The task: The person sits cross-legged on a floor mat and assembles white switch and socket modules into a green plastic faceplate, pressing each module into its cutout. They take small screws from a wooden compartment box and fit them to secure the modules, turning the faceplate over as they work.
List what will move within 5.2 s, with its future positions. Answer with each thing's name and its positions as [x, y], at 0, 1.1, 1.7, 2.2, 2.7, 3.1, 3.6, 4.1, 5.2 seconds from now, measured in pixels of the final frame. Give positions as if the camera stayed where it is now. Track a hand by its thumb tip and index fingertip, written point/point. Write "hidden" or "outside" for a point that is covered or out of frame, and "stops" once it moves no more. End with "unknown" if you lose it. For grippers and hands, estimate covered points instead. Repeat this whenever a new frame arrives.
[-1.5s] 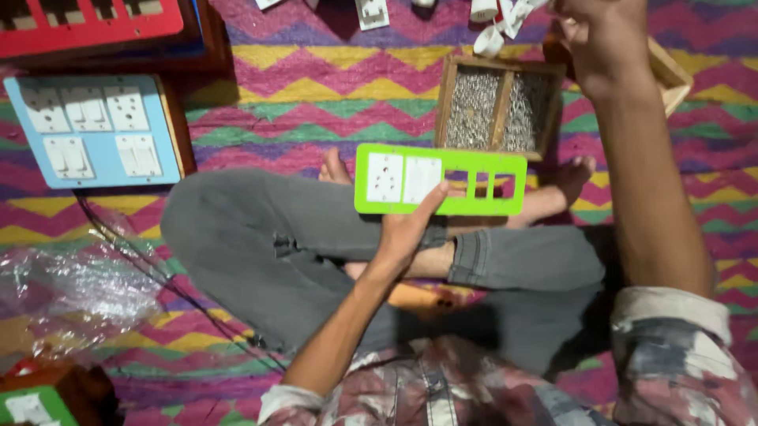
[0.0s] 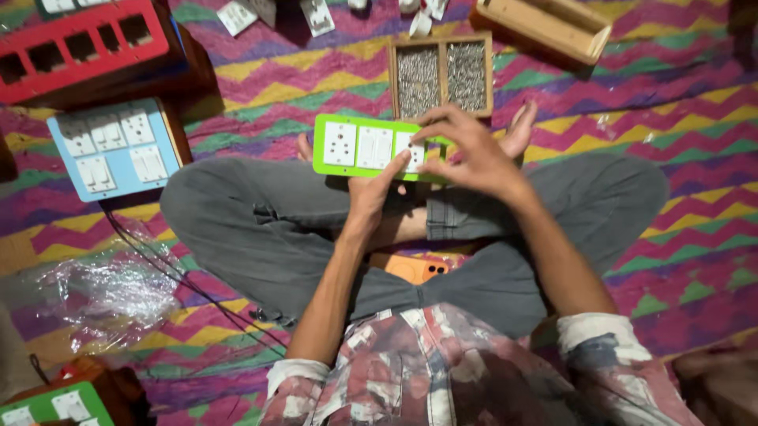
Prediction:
green plastic faceplate: [391, 149] [396, 148] [395, 147] [396, 150] [396, 152] [394, 149] [441, 127] [452, 146] [354, 122]
white socket module: [410, 153] [408, 152] [407, 150] [415, 153] [417, 157] [413, 152] [439, 127] [439, 157] [356, 117]
small metal screw: hidden hidden [443, 96] [419, 137] hidden hidden hidden hidden hidden
left hand: [403, 158]/[398, 147] [402, 155]/[396, 149] [401, 152]/[397, 146] [413, 157]/[408, 151] [414, 163]/[412, 157] [406, 159]/[402, 152] [446, 185]/[433, 159] [433, 193]/[430, 142] [335, 134]/[374, 113]
right hand: [422, 168]/[417, 141] [460, 77]/[468, 71] [450, 96]/[447, 88] [430, 142]/[424, 130] [426, 145]/[428, 132] [430, 134]/[434, 110] [488, 86]/[486, 108] [518, 78]/[490, 106] [416, 81]/[421, 77]

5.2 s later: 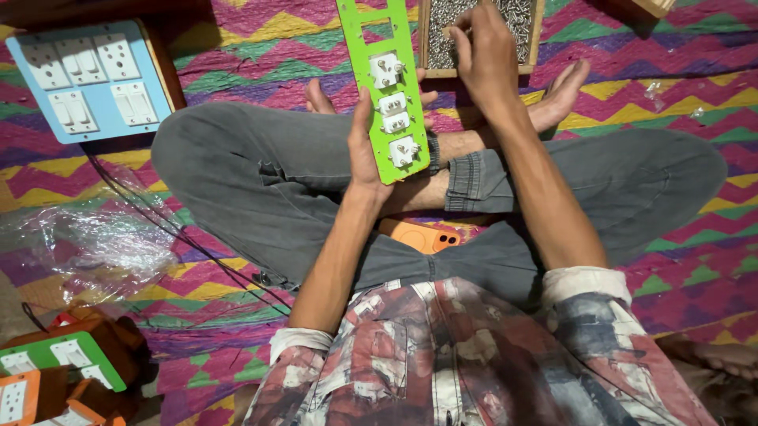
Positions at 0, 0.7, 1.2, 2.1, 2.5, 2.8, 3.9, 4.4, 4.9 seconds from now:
green plastic faceplate: [383, 76] [396, 73] [399, 76] [402, 78] [407, 77] [413, 76] [418, 80] stops
white socket module: [386, 70] [397, 68] [400, 71] [402, 75] [407, 76] [413, 76] [418, 80] stops
left hand: [360, 90]/[407, 66] [370, 89]/[413, 81] [373, 90]/[413, 86] [370, 91]/[424, 86] [375, 92]/[420, 86] [384, 94]/[421, 85] [391, 94]/[424, 87] [394, 95]/[433, 96] [389, 96]/[439, 97]
right hand: [455, 28]/[463, 23] [427, 66]/[425, 55] [421, 73]/[421, 61] [422, 94]/[434, 75] [430, 85]/[430, 68] [435, 80]/[442, 71] [437, 86]/[440, 70] [437, 95]/[446, 73] [438, 97]/[456, 71]

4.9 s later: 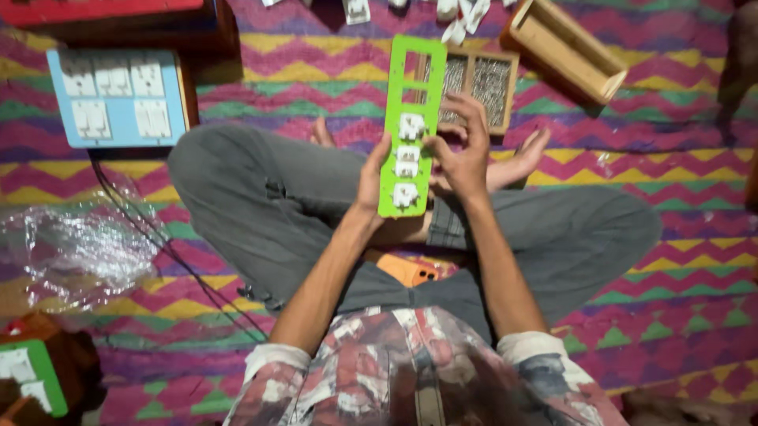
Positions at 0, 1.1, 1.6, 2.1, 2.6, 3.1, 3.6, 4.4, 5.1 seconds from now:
green plastic faceplate: [412, 127] [404, 123] [405, 122] [399, 128] [405, 128] [405, 132] [410, 134] [411, 136] [430, 149]
white socket module: [411, 127] [404, 122] [404, 119] [400, 134] [405, 133] [406, 136] [409, 138] [413, 141] [434, 151]
small metal screw: hidden hidden hidden hidden hidden hidden [460, 115] [427, 143] hidden
left hand: [384, 134]/[426, 140] [375, 132]/[414, 130] [379, 133]/[403, 116] [396, 134]/[399, 122] [405, 132]/[403, 111] [405, 137]/[401, 130] [410, 136]/[405, 127] [415, 141]/[406, 131] [454, 179]/[458, 133]
right hand: [426, 138]/[442, 118] [421, 141]/[431, 125] [439, 132]/[441, 117] [425, 159]/[428, 132] [480, 104]/[482, 93] [488, 103]/[489, 102] [463, 120]/[464, 114] [435, 143]/[443, 136] [469, 155]/[461, 146]

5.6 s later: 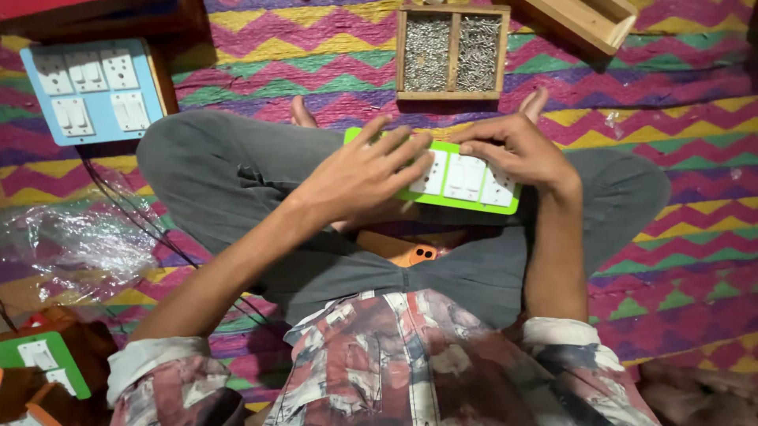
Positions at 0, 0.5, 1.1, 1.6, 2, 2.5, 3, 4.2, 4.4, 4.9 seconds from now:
green plastic faceplate: [431, 170] [311, 59] [332, 77] [369, 80] [371, 75] [378, 83] [376, 79] [372, 78] [373, 79] [378, 82]
white socket module: [428, 172] [323, 86] [338, 90] [373, 94] [373, 90] [379, 96] stops
left hand: [410, 199]/[426, 155] [314, 105]/[336, 91] [318, 107]/[350, 98] [346, 106]/[390, 102] [346, 101]/[385, 101] [351, 106]/[386, 106] [349, 106]/[385, 103] [342, 107]/[383, 101] [343, 107]/[382, 100] [349, 109]/[389, 105]
right hand: [462, 146]/[449, 139] [411, 61]/[416, 42] [401, 63]/[405, 60] [412, 97]/[414, 82] [396, 92]/[397, 81] [393, 98]/[396, 86] [395, 97]/[394, 83] [392, 117]/[399, 93] [390, 112]/[403, 98] [395, 106]/[403, 90]

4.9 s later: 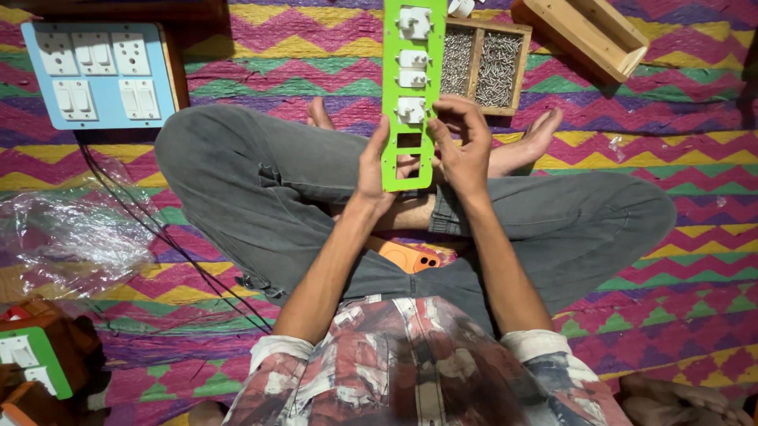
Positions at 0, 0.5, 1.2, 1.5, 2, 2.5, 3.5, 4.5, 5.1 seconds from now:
left hand: [381, 119]/[419, 118] [389, 120]/[420, 117] [390, 121]/[421, 120] [390, 120]/[421, 119] [390, 119]/[422, 118] [389, 123]/[422, 122] [391, 122]/[423, 121] [401, 128]/[424, 125] [400, 125]/[419, 118]

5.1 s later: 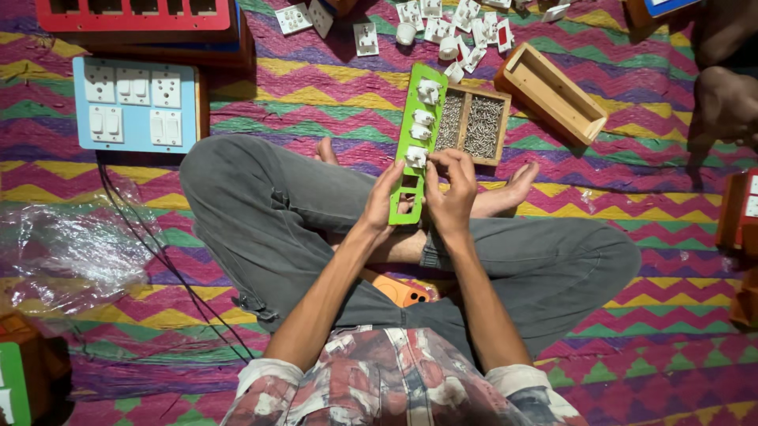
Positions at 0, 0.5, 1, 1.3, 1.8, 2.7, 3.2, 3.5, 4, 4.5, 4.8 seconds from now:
left hand: [399, 163]/[416, 159] [401, 163]/[418, 160] [390, 164]/[418, 168] [388, 161]/[417, 163] [387, 172]/[409, 171] [385, 170]/[409, 170] [384, 167]/[410, 167] [387, 166]/[416, 169] [385, 168]/[409, 165] [402, 174]/[411, 165] [394, 165]/[411, 165]

